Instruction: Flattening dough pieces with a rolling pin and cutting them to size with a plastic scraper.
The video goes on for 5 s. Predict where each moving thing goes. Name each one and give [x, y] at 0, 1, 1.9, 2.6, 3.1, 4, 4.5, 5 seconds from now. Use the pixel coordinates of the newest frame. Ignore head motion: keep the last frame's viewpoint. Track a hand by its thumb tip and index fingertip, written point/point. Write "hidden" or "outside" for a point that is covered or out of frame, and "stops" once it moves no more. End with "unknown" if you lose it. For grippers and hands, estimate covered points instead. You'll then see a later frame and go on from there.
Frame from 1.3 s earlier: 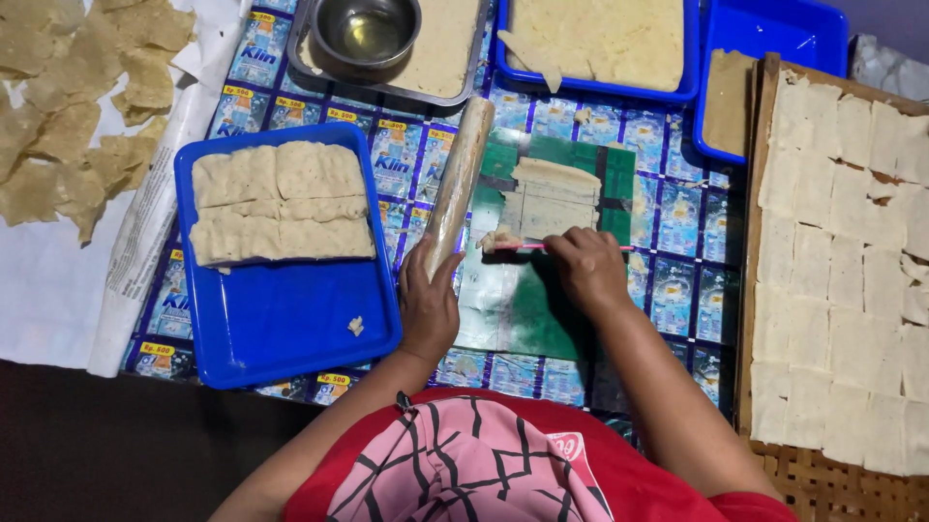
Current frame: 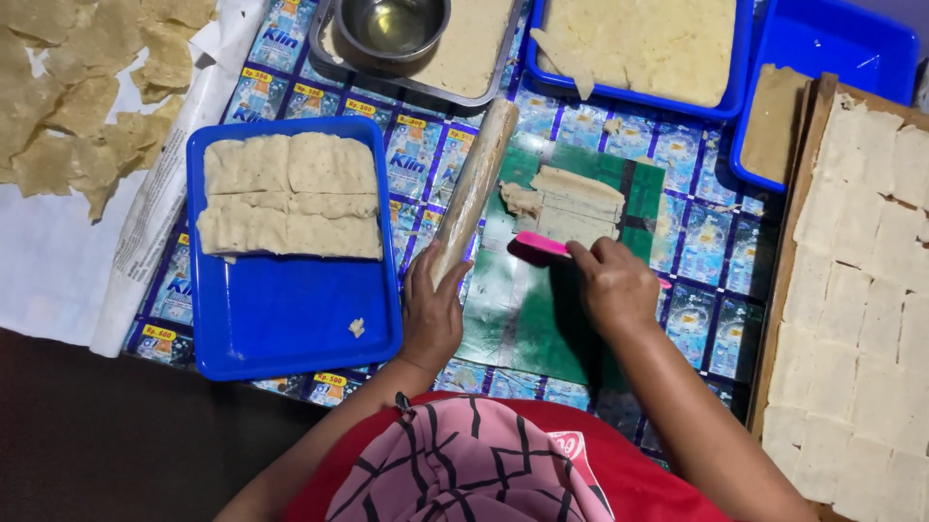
pink plastic scraper: [578, 255] [590, 233] [571, 234] [681, 301] [661, 275] [640, 267] [643, 273] [631, 289]
right hand: [585, 256]/[572, 251] [593, 234]/[587, 231] [582, 243]/[570, 230] [680, 313]/[668, 295] [654, 281]/[652, 267] [642, 280]/[645, 278] [626, 277]/[628, 286] [635, 290]/[627, 296]

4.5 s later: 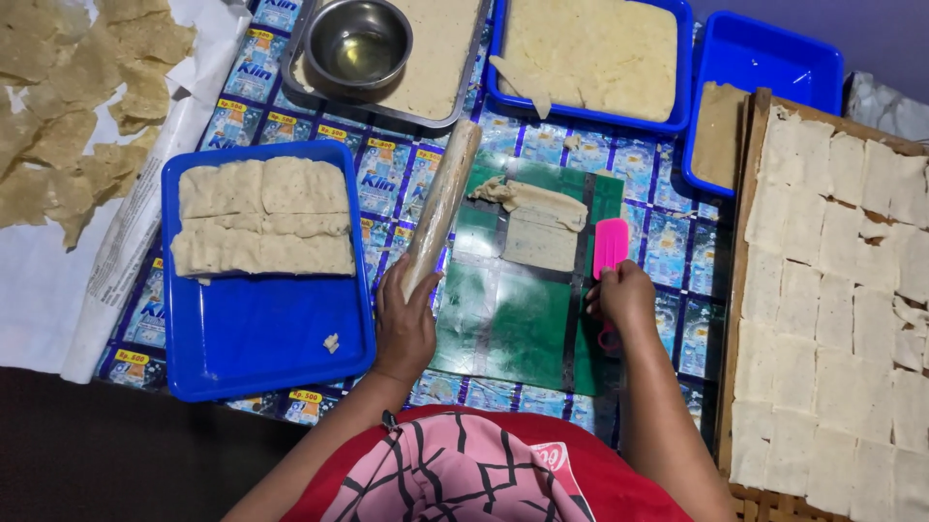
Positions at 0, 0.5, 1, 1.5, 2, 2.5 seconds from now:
pink plastic scraper: [610, 273] [598, 288] [577, 283] [557, 278] [609, 304] [609, 304]
flat rectangular dough piece: [540, 244] [540, 244] [540, 244] [540, 253] [493, 243] [581, 347]
left hand: [424, 298]/[443, 274] [428, 298]/[445, 269] [507, 242]/[525, 236] [545, 222]/[540, 238] [497, 230]/[496, 222] [578, 324]/[574, 335]
right hand: [592, 275]/[595, 284] [600, 286]/[593, 293] [577, 280]/[571, 286] [558, 296]/[568, 295] [563, 289]/[562, 286] [684, 361]/[629, 342]

